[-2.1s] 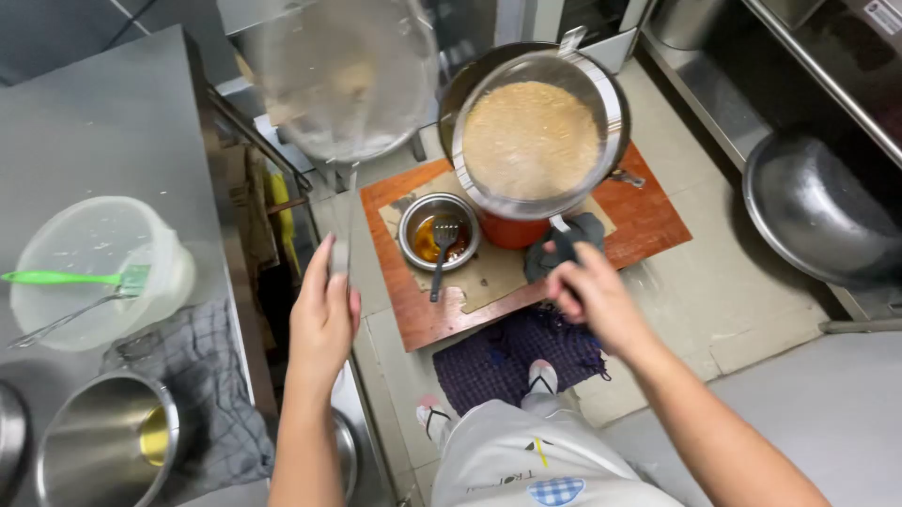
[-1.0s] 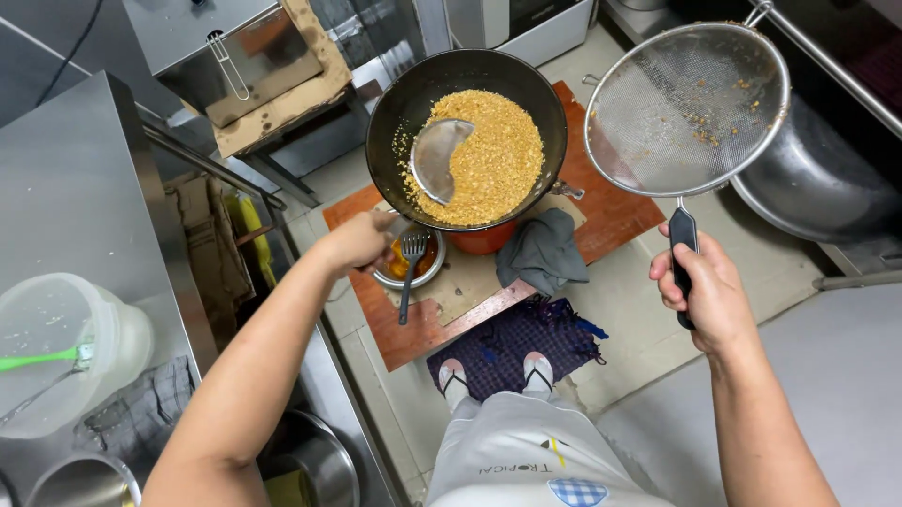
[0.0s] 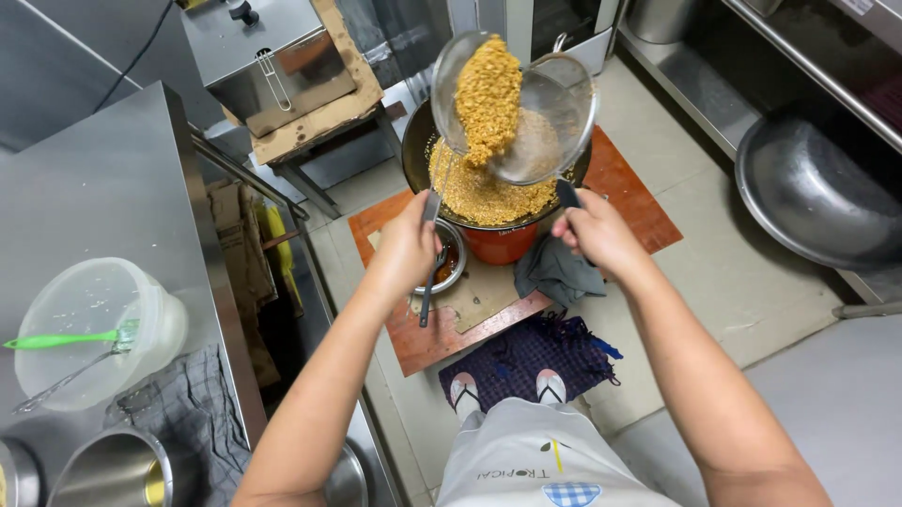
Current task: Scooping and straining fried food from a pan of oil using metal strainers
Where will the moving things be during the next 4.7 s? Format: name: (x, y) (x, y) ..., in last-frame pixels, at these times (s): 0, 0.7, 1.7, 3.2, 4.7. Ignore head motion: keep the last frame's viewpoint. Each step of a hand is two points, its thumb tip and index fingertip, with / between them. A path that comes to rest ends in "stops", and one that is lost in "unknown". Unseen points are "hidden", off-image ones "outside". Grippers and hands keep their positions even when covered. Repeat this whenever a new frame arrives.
flat metal mesh skimmer: (476, 93) (438, 97) (512, 152) (437, 101) (490, 85)
mesh strainer with black handle: (543, 121) (543, 125) (610, 102) (553, 116) (548, 128)
golden fried crumbs: (488, 101) (537, 140) (602, 119) (549, 130) (545, 139)
left hand: (428, 224)/(427, 195) (392, 203)/(393, 163) (475, 223)/(480, 210) (393, 208)/(390, 166) (438, 234)/(441, 195)
right hand: (569, 211)/(556, 207) (577, 218)/(565, 206) (639, 210)/(625, 195) (586, 205)/(573, 192) (577, 215)/(566, 203)

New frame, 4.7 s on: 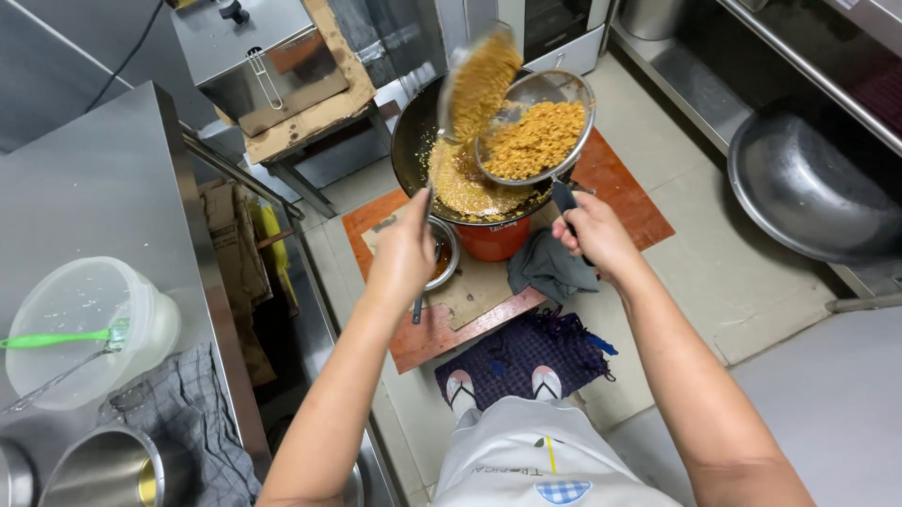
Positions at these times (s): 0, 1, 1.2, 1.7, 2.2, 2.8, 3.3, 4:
flat metal mesh skimmer: (476, 85) (431, 162) (479, 180) (487, 134) (455, 86) (485, 93) (504, 77) (411, 99)
mesh strainer with black handle: (536, 127) (552, 104) (564, 100) (580, 108) (533, 129) (507, 123) (509, 124) (535, 113)
golden fried crumbs: (536, 138) (546, 115) (557, 111) (574, 120) (532, 138) (506, 133) (506, 134) (530, 125)
left hand: (426, 233)/(429, 194) (383, 225)/(393, 221) (417, 234)/(417, 223) (457, 216)/(454, 203) (415, 228)/(414, 196) (418, 252)/(426, 205) (414, 261)/(425, 199) (384, 219)/(377, 180)
right hand: (566, 214)/(555, 202) (590, 198)/(576, 181) (603, 201)/(586, 184) (616, 210)/(601, 193) (561, 216)/(551, 202) (536, 210)/(524, 196) (541, 209)/(529, 196) (577, 206)/(564, 187)

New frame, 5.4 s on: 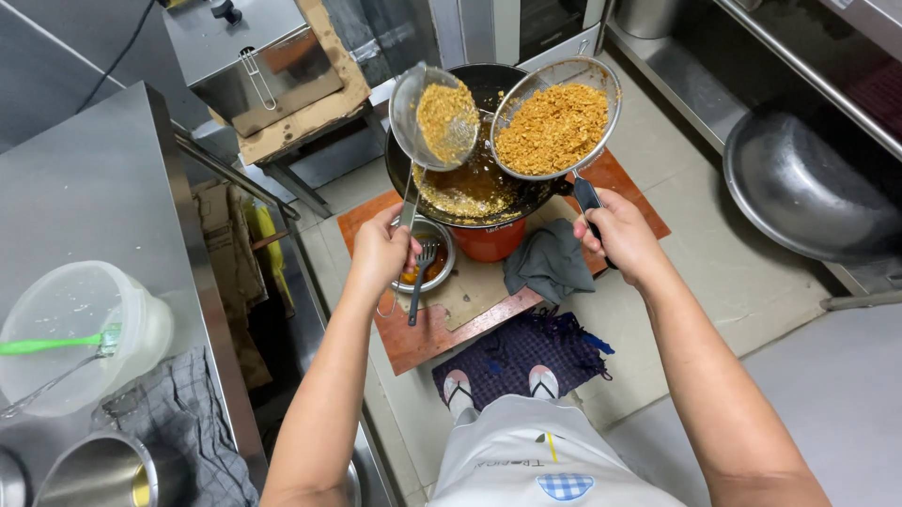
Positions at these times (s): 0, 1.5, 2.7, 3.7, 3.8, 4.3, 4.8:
flat metal mesh skimmer: (434, 118) (467, 71) (466, 177) (440, 112) (439, 90) (497, 115) (504, 98)
mesh strainer with black handle: (555, 118) (507, 130) (548, 112) (569, 122) (556, 128) (494, 147) (499, 143)
golden fried crumbs: (551, 128) (503, 139) (541, 122) (564, 132) (553, 138) (489, 166) (499, 153)
left hand: (405, 230)/(401, 210) (411, 222)/(414, 184) (384, 221)/(395, 211) (417, 232)/(414, 208) (413, 237)/(407, 209) (448, 264)/(452, 229) (451, 245)/(453, 210)
right hand: (589, 213)/(576, 196) (545, 217)/(533, 201) (590, 213)/(574, 191) (598, 221)/(587, 203) (585, 223)/(573, 207) (532, 230)/(521, 214) (539, 229)/(527, 214)

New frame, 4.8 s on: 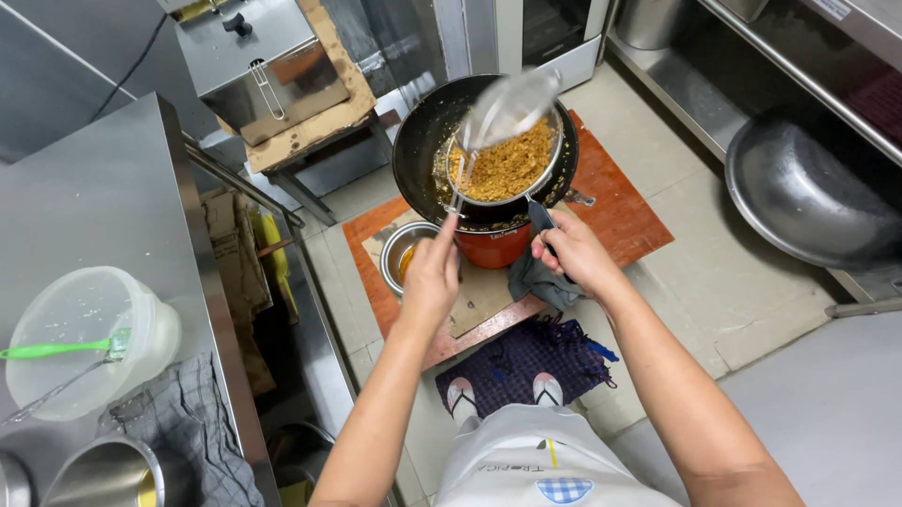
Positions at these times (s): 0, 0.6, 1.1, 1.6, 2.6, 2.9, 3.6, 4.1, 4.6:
flat metal mesh skimmer: (507, 107) (433, 116) (506, 153) (461, 104) (478, 185) (509, 173) (432, 103) (454, 135) (489, 144)
mesh strainer with black handle: (503, 151) (549, 92) (573, 91) (565, 105) (572, 120) (579, 115) (567, 104) (572, 111) (573, 111)
golden fried crumbs: (503, 161) (541, 103) (562, 102) (555, 115) (563, 129) (569, 124) (556, 114) (562, 122) (563, 121)
left hand: (455, 251)/(458, 216) (402, 204)/(405, 183) (473, 224)/(475, 213) (422, 212)/(425, 180) (397, 233)/(408, 223) (446, 239)/(451, 225) (388, 219)/(385, 174) (433, 215)/(430, 199) (461, 223)/(457, 210)
right hand: (542, 235)/(531, 221) (597, 191)/(582, 172) (618, 197)/(601, 175) (607, 206)/(593, 184) (615, 222)/(599, 199) (620, 221)/(606, 198) (607, 212)/(594, 187) (612, 218)/(599, 194) (614, 217)/(599, 195)

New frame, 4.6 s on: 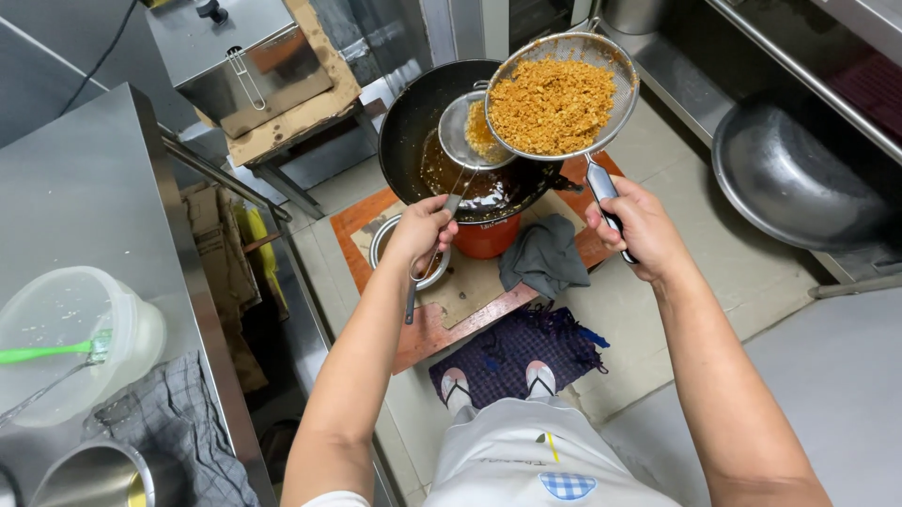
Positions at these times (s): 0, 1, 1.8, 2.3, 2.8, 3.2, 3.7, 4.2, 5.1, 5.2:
flat metal mesh skimmer: (476, 131) (426, 147) (476, 140) (458, 77) (493, 111) (500, 116) (505, 103) (407, 78) (484, 128) (491, 129)
mesh strainer with black handle: (561, 96) (549, 101) (565, 105) (525, 129) (490, 137) (488, 136) (491, 132) (506, 116) (551, 57) (553, 58)
golden fried crumbs: (551, 106) (539, 110) (555, 114) (521, 138) (483, 163) (474, 159) (478, 155) (502, 123) (542, 63) (543, 63)
left hand: (450, 213)/(445, 199) (351, 213)/(359, 197) (436, 230)/(431, 213) (409, 238)/(409, 208) (441, 265)/(445, 236) (451, 260)/(455, 229) (447, 256)/(454, 223) (375, 217)/(375, 186) (430, 183)/(440, 161) (430, 189)/(443, 166)
right hand: (603, 203)/(588, 181) (592, 207)/(577, 184) (603, 213)/(588, 188) (560, 223)/(549, 204) (527, 227)/(515, 210) (524, 228)/(512, 210) (527, 221)/(517, 201) (553, 209)/(538, 191) (613, 165)/(594, 143) (615, 167)/(594, 145)

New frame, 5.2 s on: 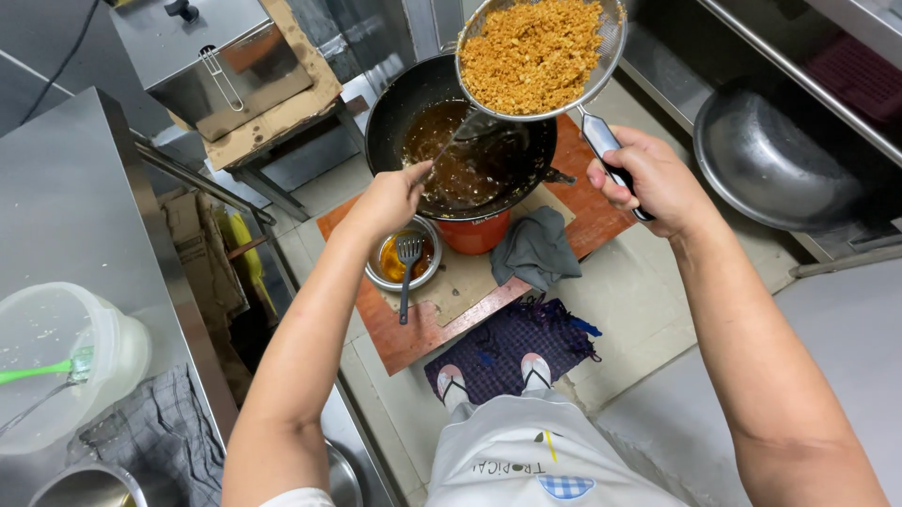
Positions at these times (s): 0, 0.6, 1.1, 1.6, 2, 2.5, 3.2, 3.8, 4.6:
flat metal mesh skimmer: (479, 124) (467, 176) (436, 168) (456, 167) (474, 156) (467, 155) (438, 136) (432, 122) (437, 144)
mesh strainer with black handle: (541, 49) (530, 60) (519, 83) (517, 70) (532, 52) (519, 49) (521, 41) stops
golden fried crumbs: (531, 55) (521, 67) (508, 90) (505, 79) (521, 61) (508, 58) (510, 51) stops
left hand: (420, 188)/(432, 164) (377, 232)/(392, 210) (306, 226)/(332, 203) (351, 219)/(374, 198) (352, 215)/(387, 193) (348, 191)/(377, 183) (321, 149)/(368, 144) (315, 130)/(354, 128) (308, 120)/(347, 149)
right hand: (607, 158)/(585, 137) (594, 169)/(574, 146) (573, 189)/(558, 163) (579, 180)/(565, 172) (604, 149)/(592, 144) (598, 133)/(579, 127) (593, 136)/(569, 124) (590, 142)/(564, 125) (591, 149)/(574, 138)

